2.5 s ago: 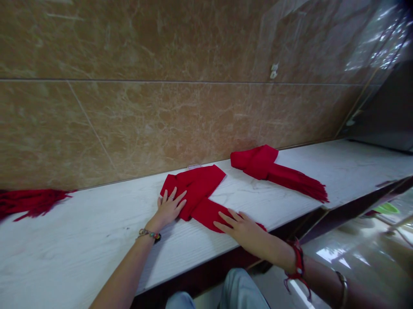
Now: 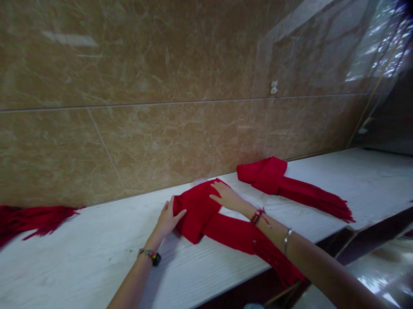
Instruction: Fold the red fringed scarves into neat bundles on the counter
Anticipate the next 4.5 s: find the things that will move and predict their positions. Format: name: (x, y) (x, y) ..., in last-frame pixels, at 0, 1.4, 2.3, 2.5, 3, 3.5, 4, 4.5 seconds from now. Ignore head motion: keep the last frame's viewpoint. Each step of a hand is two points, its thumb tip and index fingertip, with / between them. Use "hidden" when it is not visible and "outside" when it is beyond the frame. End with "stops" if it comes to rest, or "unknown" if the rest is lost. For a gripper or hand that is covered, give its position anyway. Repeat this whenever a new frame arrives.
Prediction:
red fringed scarf: (203, 213) (200, 215) (199, 222) (197, 223) (194, 223) (195, 223) (195, 229) (193, 228)
left hand: (183, 207)/(176, 196) (181, 208)/(177, 200) (172, 220)/(169, 205) (169, 210)/(168, 207) (166, 208)/(165, 204) (169, 207)/(170, 205) (169, 217)/(167, 223) (185, 214)/(185, 212)
right hand: (212, 196)/(212, 186) (200, 219)/(193, 208) (207, 253)/(193, 234) (198, 250)/(187, 228) (194, 249)/(183, 226) (193, 239)/(183, 223) (183, 208)/(180, 200) (194, 210)/(188, 200)

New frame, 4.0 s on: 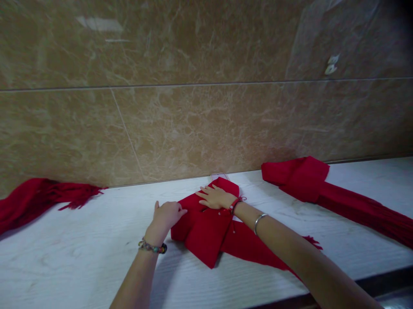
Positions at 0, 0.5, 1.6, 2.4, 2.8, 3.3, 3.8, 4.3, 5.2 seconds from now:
red fringed scarf: (212, 227) (210, 227) (213, 222) (213, 221) (211, 226) (214, 224) (204, 228) (185, 230) (185, 226)
left hand: (186, 211)/(183, 216) (203, 210)/(202, 207) (190, 208)/(186, 197) (185, 209)/(181, 194) (204, 226)/(204, 207) (204, 224)/(211, 214) (190, 226)/(196, 214) (172, 232)/(180, 218) (222, 239)/(224, 224)
right hand: (200, 202)/(197, 193) (212, 207)/(207, 196) (217, 272)/(206, 251) (203, 275)/(192, 245) (231, 274)/(217, 246) (254, 256)/(239, 243) (287, 267)/(275, 253) (297, 252)/(284, 253) (285, 231)/(279, 235)

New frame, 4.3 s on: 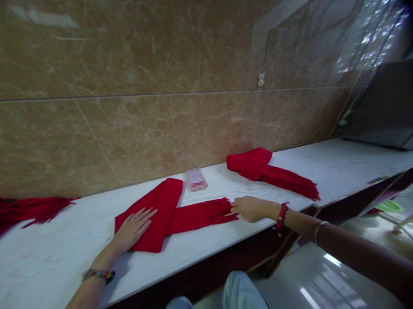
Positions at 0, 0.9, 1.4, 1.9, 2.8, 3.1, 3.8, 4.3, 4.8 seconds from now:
red fringed scarf: (161, 217) (161, 214) (161, 214) (160, 214) (161, 214) (165, 217) (163, 219) (176, 204) (190, 205)
left hand: (151, 222)/(157, 211) (192, 219)/(195, 208) (192, 218)/(195, 208) (192, 219)/(195, 207) (192, 218)/(195, 207) (152, 221)/(136, 206) (140, 235)/(127, 210) (148, 220)/(143, 199) (167, 216)/(162, 194)
right hand: (242, 215)/(235, 218) (234, 203)/(231, 206) (233, 203)/(232, 207) (217, 206)/(217, 209) (245, 209)/(245, 213) (202, 189)/(199, 189) unknown

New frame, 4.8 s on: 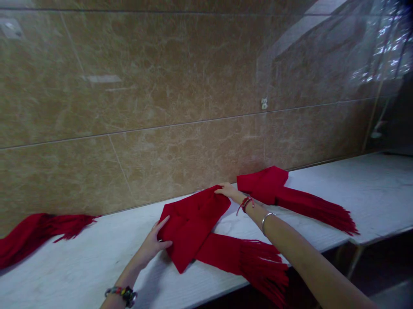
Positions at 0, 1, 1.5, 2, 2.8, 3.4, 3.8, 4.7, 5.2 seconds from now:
red fringed scarf: (197, 229) (272, 170) (267, 181) stops
left hand: (173, 240)/(170, 216) (252, 178)/(242, 155) (250, 182)/(239, 172) (251, 182)/(242, 177) (251, 182)/(239, 176) (254, 186)/(252, 180) unknown
right hand: (215, 193)/(214, 191) (293, 126)/(293, 125) (270, 152)/(271, 151) (266, 155)/(267, 153) (268, 160)/(268, 158) (294, 192)/(290, 187) (293, 189)/(290, 187) (309, 196)/(305, 187) (325, 204)/(307, 194)

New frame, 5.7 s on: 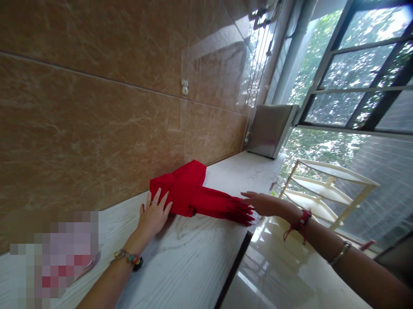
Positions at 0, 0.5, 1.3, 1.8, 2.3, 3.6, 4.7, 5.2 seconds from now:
red fringed scarf: (187, 192) (188, 190) (185, 193) (185, 194) (182, 194) (188, 194) (187, 204) (187, 204)
left hand: (170, 204)/(168, 193) (161, 200)/(164, 191) (149, 207)/(160, 192) (152, 218)/(167, 197) (146, 215)/(162, 195) (164, 221)/(183, 201) outside outside
right hand: (253, 206)/(236, 205) (185, 211)/(176, 201) (188, 220)/(176, 208) (176, 192)/(179, 183) (173, 204)/(180, 186) (207, 215)/(207, 197) outside (86, 271)/(75, 251)

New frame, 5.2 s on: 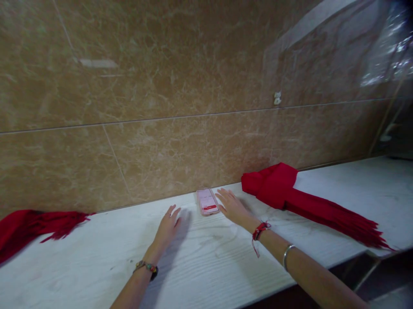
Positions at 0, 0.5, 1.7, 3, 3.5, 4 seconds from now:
red fringed scarf: (23, 227) (23, 227) (23, 227) (23, 227) outside (123, 235)
left hand: (181, 216)/(184, 208) (243, 180)/(254, 180) (195, 194)/(206, 195) (7, 272)/outside (3, 273)/outside (127, 233)/(128, 219)
right hand: (222, 205)/(217, 195) (252, 187)/(249, 175) (233, 197)/(230, 183) (84, 237)/(80, 227) (79, 239)/(76, 244) (217, 208)/(214, 210)

